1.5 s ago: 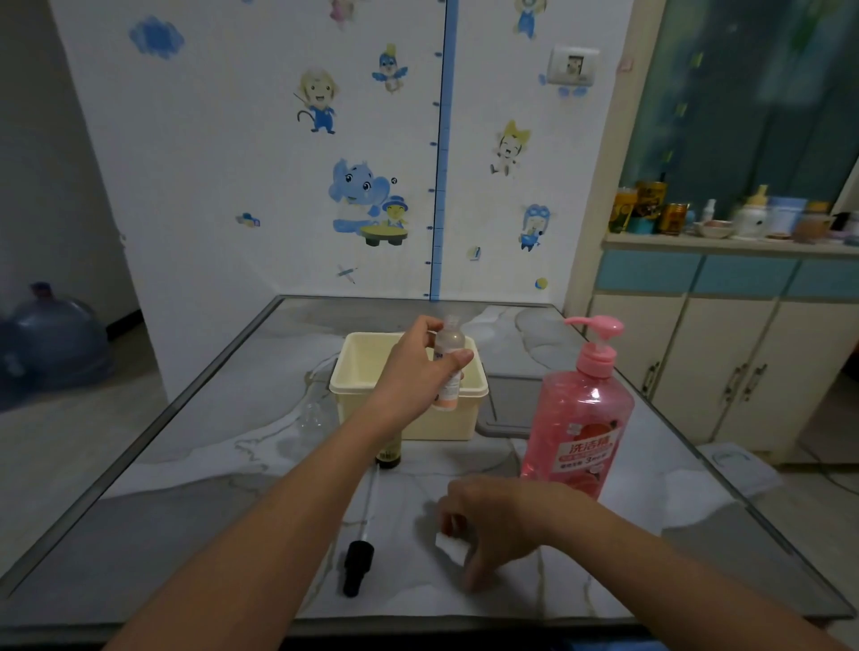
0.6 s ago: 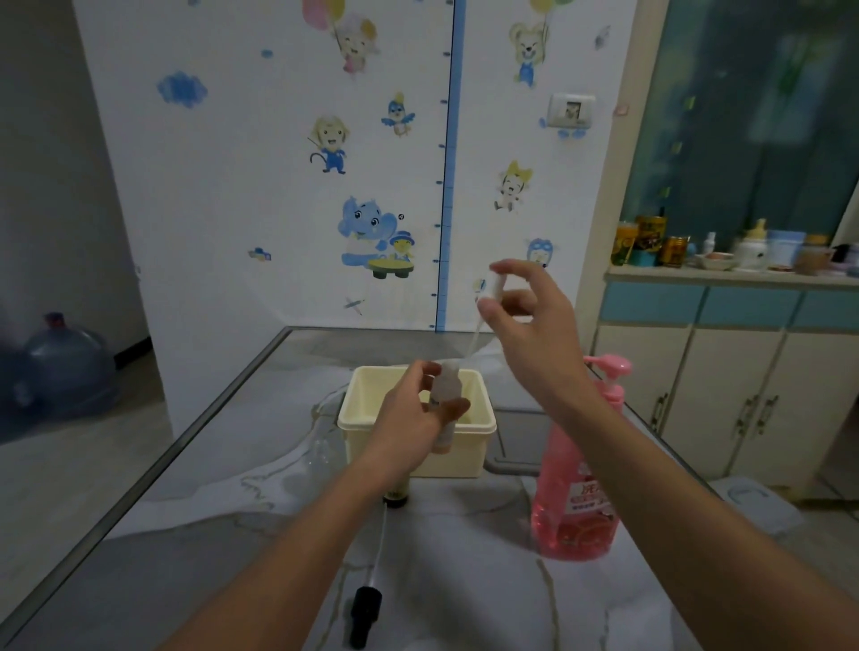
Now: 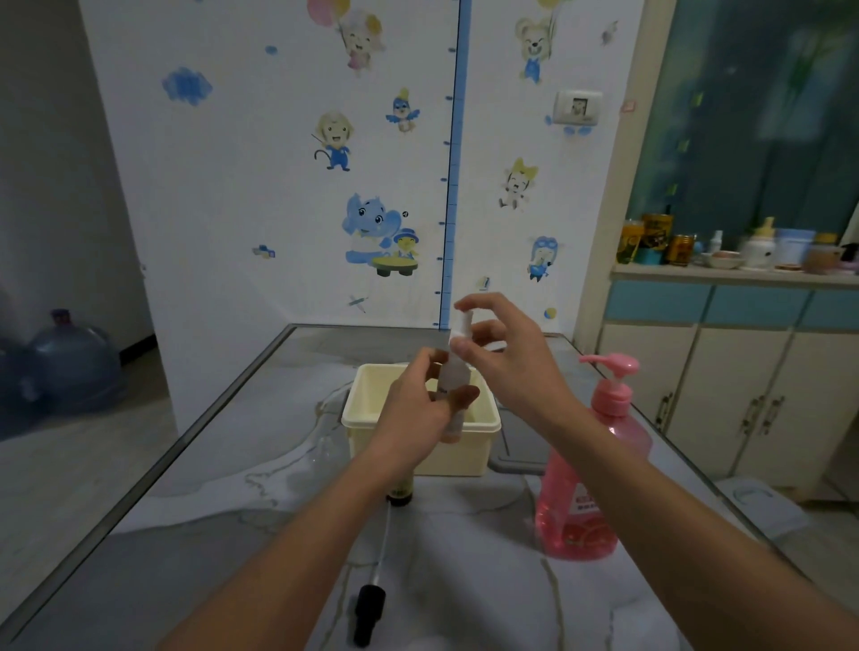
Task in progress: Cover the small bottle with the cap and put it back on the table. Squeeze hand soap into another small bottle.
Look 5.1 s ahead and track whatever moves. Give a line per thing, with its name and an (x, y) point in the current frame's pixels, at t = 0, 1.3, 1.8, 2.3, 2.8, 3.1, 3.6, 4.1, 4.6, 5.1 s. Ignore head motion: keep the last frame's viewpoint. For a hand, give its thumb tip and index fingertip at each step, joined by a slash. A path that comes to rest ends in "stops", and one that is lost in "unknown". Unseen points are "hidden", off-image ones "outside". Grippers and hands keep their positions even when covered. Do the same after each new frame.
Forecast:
small clear bottle: (452, 396) (468, 411) (467, 413) (472, 431) (477, 456) (479, 471) (483, 493) stops
white spray cap with tube: (460, 325) (479, 358) (477, 360) (480, 372) (481, 414) (482, 439) (485, 445) (485, 445) (485, 445) hidden
small dark brown bottle with yellowish label: (400, 491) (400, 491) (400, 491) (400, 491) (400, 491) (400, 491) (401, 467) (402, 446) (458, 388) (533, 382)
left hand: (478, 383)/(458, 361) (492, 401)/(470, 362) (492, 403)/(470, 364) (501, 413)/(491, 391) (496, 456)/(484, 435) (474, 455)/(496, 467) (445, 417)/(435, 407) (422, 448)/(400, 428) (473, 389)/(458, 355) (543, 390)/(539, 350)
right hand: (451, 335)/(455, 304) (452, 361)/(478, 363) (456, 370)/(474, 365) (461, 377)/(471, 368) (467, 429)/(478, 412) (472, 454)/(476, 434) (489, 360)/(491, 375) (480, 359)/(481, 377) (578, 273)/(562, 285) (594, 361)/(577, 359)

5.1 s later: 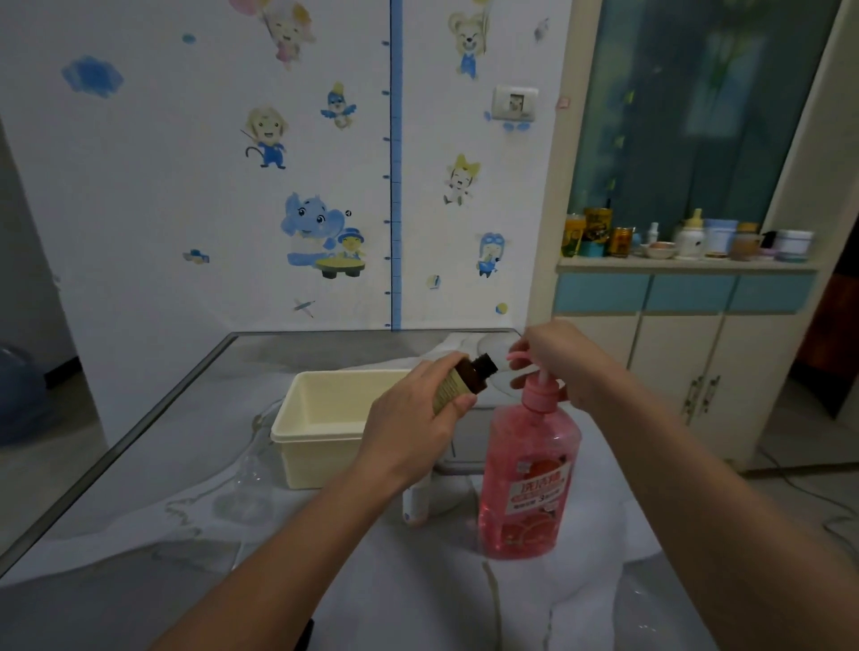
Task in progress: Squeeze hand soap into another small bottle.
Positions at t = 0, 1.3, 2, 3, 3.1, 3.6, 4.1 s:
small dark brown bottle with yellowish label: (456, 383) (484, 391) (485, 391) (485, 391) (485, 390) (483, 391) (484, 384)
left hand: (469, 389)/(465, 348) (504, 398)/(501, 363) stops
right hand: (523, 356)/(507, 355) (507, 361)/(499, 367) (516, 361)/(505, 363) (504, 370)/(502, 361) (508, 364)/(505, 364) (498, 370)/(501, 353) (515, 357)/(504, 363)

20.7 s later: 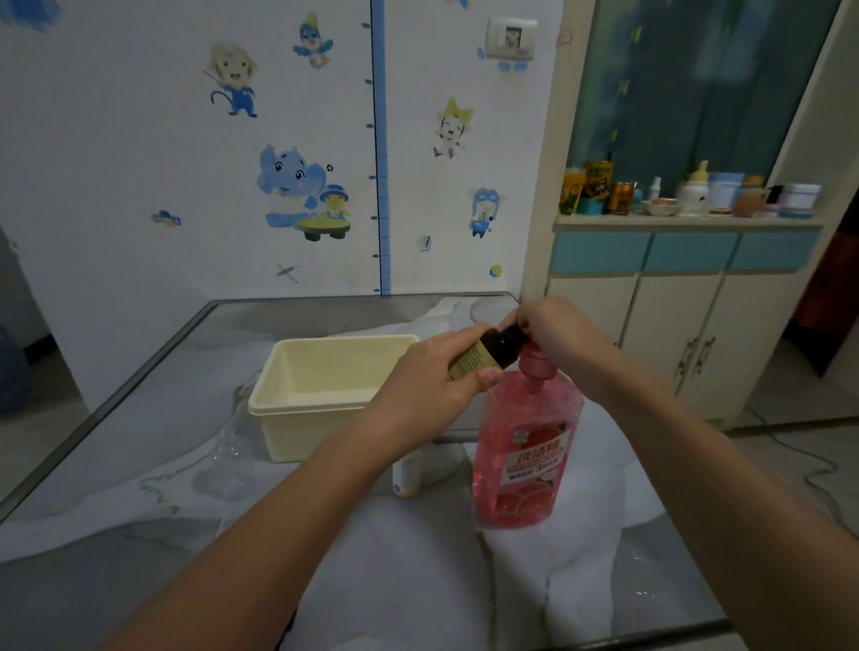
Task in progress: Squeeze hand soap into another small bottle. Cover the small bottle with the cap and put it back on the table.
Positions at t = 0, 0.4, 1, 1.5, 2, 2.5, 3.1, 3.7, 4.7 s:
small dark brown bottle with yellowish label: (475, 358) (474, 354) (473, 353) (477, 349) (476, 347) (477, 352) (475, 350) (477, 351) (388, 353)
left hand: (503, 368)/(501, 335) (503, 364)/(505, 334) (499, 363)/(504, 329) (502, 360)/(505, 320) (502, 358)/(504, 322) (502, 361)/(503, 331) (502, 359)/(504, 326) (502, 358)/(506, 326) (412, 327)/(386, 300)
right hand: (514, 320)/(498, 330) (518, 318)/(502, 327) (514, 315)/(498, 322) (515, 313)/(496, 325) (513, 322)/(494, 321) (515, 316)/(501, 324) (520, 325)/(501, 328) (522, 330)/(504, 334) (403, 318)/(428, 364)

